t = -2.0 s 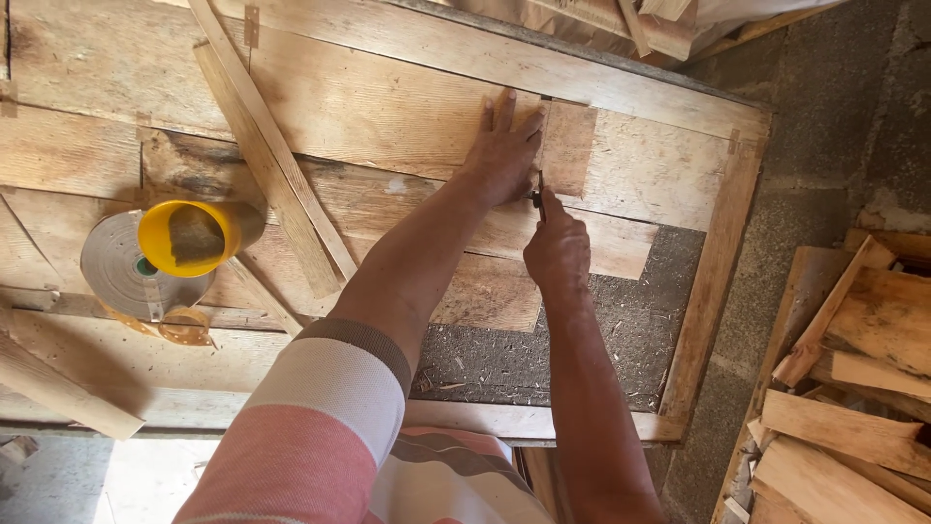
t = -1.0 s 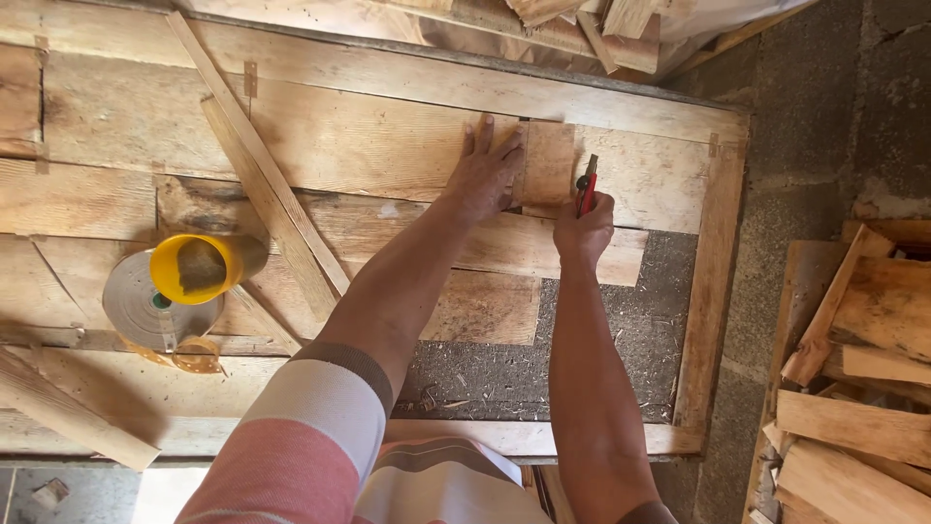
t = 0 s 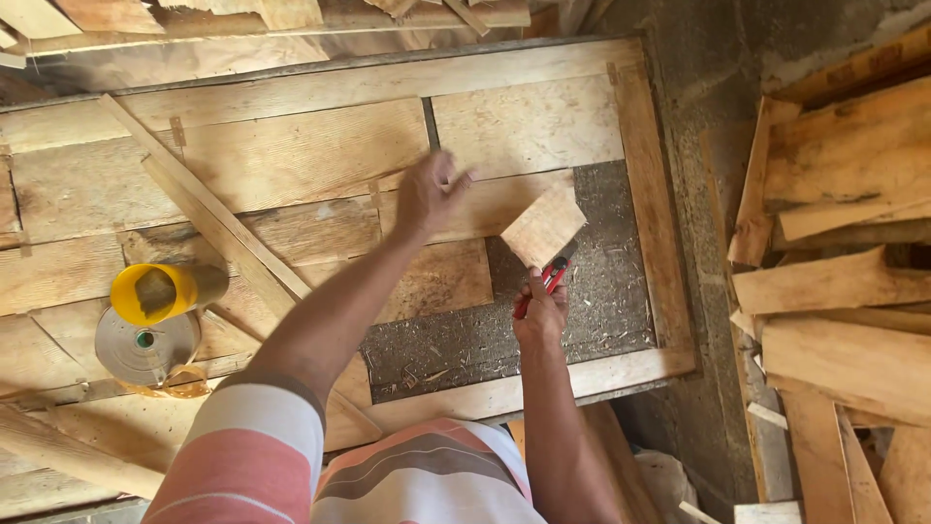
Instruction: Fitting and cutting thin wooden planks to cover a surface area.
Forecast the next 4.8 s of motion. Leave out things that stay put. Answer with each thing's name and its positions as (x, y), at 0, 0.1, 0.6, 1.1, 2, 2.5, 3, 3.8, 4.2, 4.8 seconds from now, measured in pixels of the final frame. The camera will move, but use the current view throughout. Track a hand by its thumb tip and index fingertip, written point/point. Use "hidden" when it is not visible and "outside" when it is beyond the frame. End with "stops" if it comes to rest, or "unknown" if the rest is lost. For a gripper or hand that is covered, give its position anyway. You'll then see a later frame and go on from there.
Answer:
red utility knife: (550, 277) (554, 286) (594, 344) (573, 311) (564, 276) (564, 276) (565, 275) (566, 274) (563, 282) (555, 309)
small rectangular wood veneer piece: (544, 229) (554, 235) (551, 285) (545, 285) stops
left hand: (475, 174)/(452, 162) (512, 231)/(491, 226) (522, 258)/(535, 233) (543, 269)/(557, 253) (513, 308)/(545, 272) (514, 312)/(546, 272) (517, 306)/(547, 271) (528, 312)/(548, 274) (520, 296)/(548, 272) (523, 302)/(550, 275)
right hand: (535, 271)/(546, 273) (540, 277)/(549, 279) (581, 341)/(584, 343) (574, 323)/(585, 300) (571, 298)/(579, 275) (568, 299)/(578, 277) (568, 299)/(578, 276) (577, 297)/(578, 271) (572, 306)/(572, 281) (562, 331)/(563, 306)

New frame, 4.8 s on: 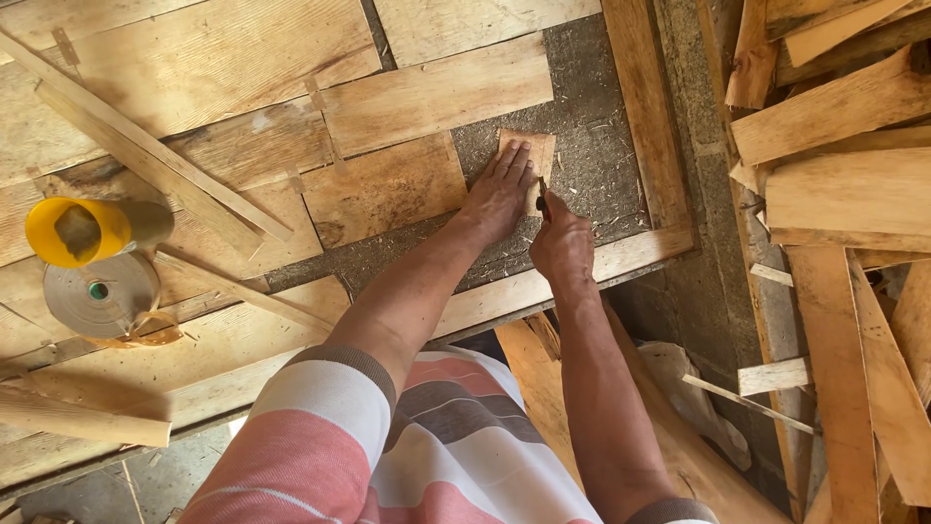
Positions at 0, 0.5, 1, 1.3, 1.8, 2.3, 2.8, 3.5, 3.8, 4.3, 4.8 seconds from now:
red utility knife: (543, 199) (540, 227) (537, 240) (554, 226) (550, 159) (551, 158) (548, 182) (541, 239) (552, 230) (550, 158) (550, 158)
left hand: (509, 199)/(533, 165) (535, 203)/(532, 160) (512, 201)/(532, 159) (506, 195)/(531, 157) (513, 201)/(534, 157) (509, 195)/(536, 154) (507, 192)/(533, 156) (512, 191)/(536, 156) (506, 191)/(531, 157) (521, 198)/(535, 155) (514, 203)/(535, 157)
right hand: (553, 222)/(552, 195) (550, 248)/(547, 224) (541, 271)/(544, 239) (557, 251)/(560, 224) (555, 179)/(562, 159) (555, 181)/(566, 157) (561, 204)/(559, 177) (549, 260)/(551, 231) (559, 250)/(559, 227) (559, 178)/(566, 155) (557, 177)/(565, 155)

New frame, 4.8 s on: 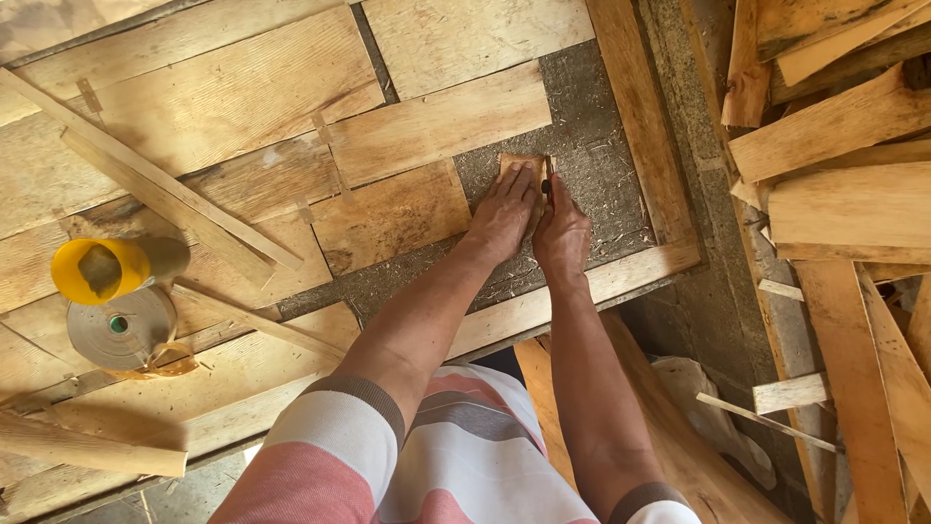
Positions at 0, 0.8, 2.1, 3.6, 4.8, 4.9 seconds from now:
red utility knife: (548, 180) (545, 199) (550, 178) (613, 200) (609, 206) (609, 206)
small rectangular wood veneer piece: (525, 189) (528, 187) (527, 188) (525, 222) (487, 239) (487, 239)
short narrow wood veneer strip: hidden hidden hidden (561, 202) (527, 154) (491, 130)
left hand: (514, 225)/(533, 180) (512, 224)/(537, 178) (515, 215)/(536, 180) (520, 263)/(531, 187) (366, 92)/(365, 55) (366, 90)/(365, 55)
right hand: (556, 199)/(562, 178) (555, 224)/(556, 201) (554, 199)/(563, 175) (603, 226)/(629, 201) (532, 170)/(540, 171) (497, 145)/(506, 142)

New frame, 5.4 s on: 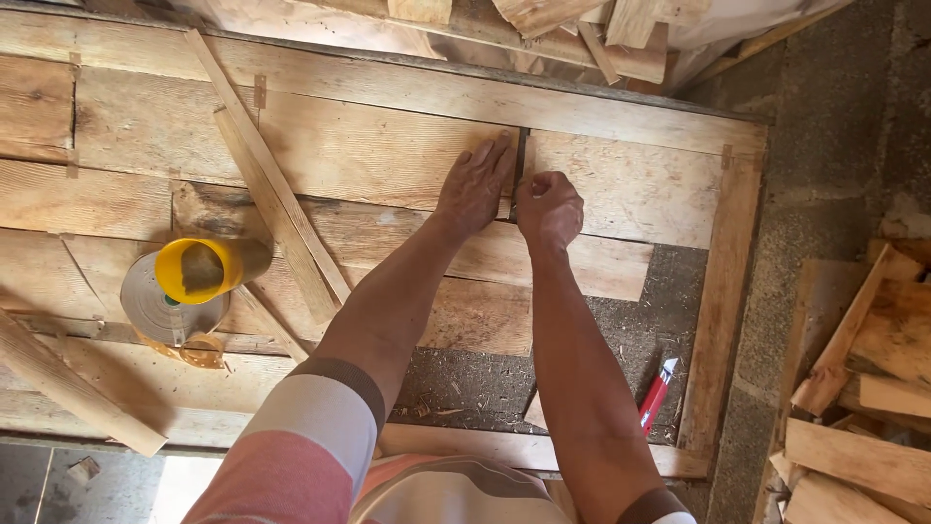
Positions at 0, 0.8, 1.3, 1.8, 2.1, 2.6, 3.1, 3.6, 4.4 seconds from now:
red utility knife: (658, 394) (658, 394) (658, 394) (658, 394) (658, 394) (662, 395) (582, 236) (546, 185) (545, 186)
left hand: (490, 183)/(508, 143) (497, 180)/(519, 150) (496, 183)/(521, 150) (494, 187)/(526, 154) (507, 187)/(530, 156) (516, 191)/(531, 159) (527, 208)/(529, 161) stops
right hand: (525, 185)/(534, 185) (524, 166)/(530, 169) (530, 178)/(529, 162) (558, 185)/(551, 158) (637, 309)/(657, 299) (648, 401)/(670, 397) (578, 256)/(587, 236) (548, 204)/(548, 189) (548, 203)/(549, 190)

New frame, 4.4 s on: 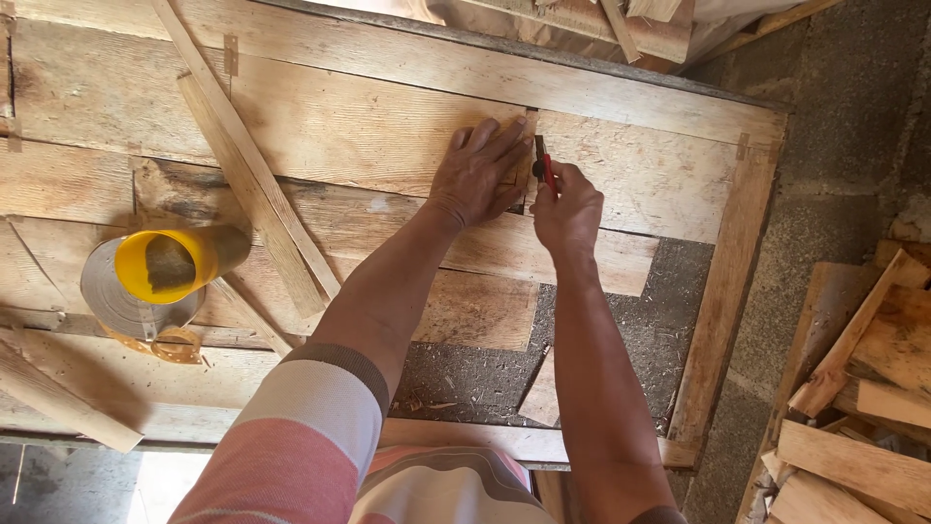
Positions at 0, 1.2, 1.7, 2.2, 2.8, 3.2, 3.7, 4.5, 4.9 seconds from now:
red utility knife: (544, 167) (558, 196) (549, 162) (547, 161) (563, 112) (554, 130) (559, 124) (566, 109) (560, 109)
left hand: (521, 192)/(527, 133) (524, 204)/(524, 137) (514, 214)/(522, 139) (516, 208)/(521, 135) stops
right hand: (546, 185)/(548, 171) (555, 212)/(568, 185) (545, 194)/(534, 165) (543, 198)/(533, 159) (578, 147)/(574, 96) (588, 142)/(566, 122) (600, 142)/(568, 116) (593, 148)/(566, 105) (564, 157)/(545, 106)

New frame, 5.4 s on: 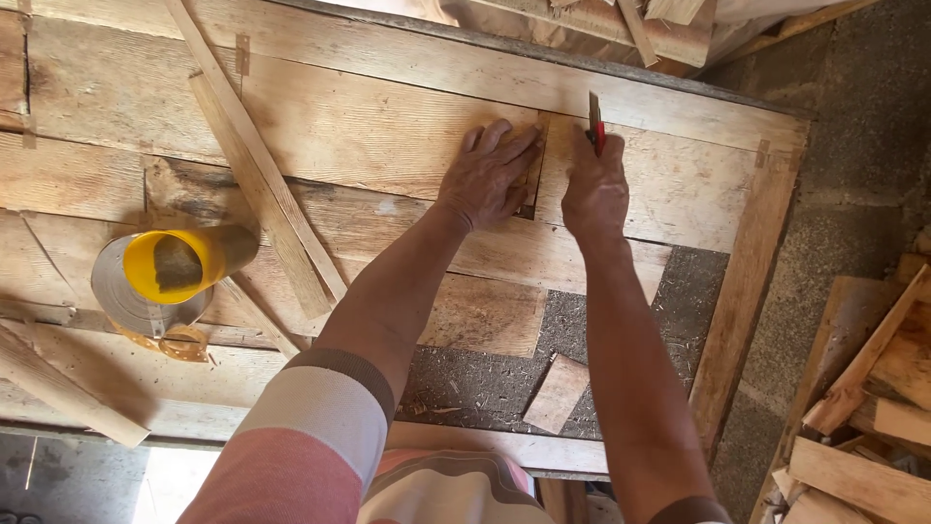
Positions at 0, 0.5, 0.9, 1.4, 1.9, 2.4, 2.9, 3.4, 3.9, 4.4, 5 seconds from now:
red utility knife: (596, 128) (586, 169) (628, 319) (613, 397) (608, 396) (621, 415) (638, 427) (638, 416) (621, 384) (620, 388) (643, 425)
small rectangular wood veneer piece: (557, 394) (557, 394) (557, 394) (566, 389) (575, 391) (593, 400) (611, 368) (626, 373) (623, 347) (626, 348) (621, 366)
left hand: (524, 194)/(538, 140) (525, 193)/(540, 140) (533, 181)/(539, 133) (541, 164)/(534, 106) (542, 197)/(535, 144) (568, 380)/(569, 368) (618, 333)/(623, 334) (635, 347)/(642, 352) (579, 367)/(604, 361) (576, 363)/(611, 362) (576, 383)/(620, 368)
right hand: (576, 181)/(576, 126) (552, 210)/(566, 169) (593, 332)/(604, 309) (563, 399)/(597, 382) (537, 393)/(600, 380) (548, 402)/(617, 391) (614, 438)/(632, 408) (622, 428)/(648, 414) (625, 406)/(632, 383) (630, 414)/(631, 390) (633, 439)/(645, 421)

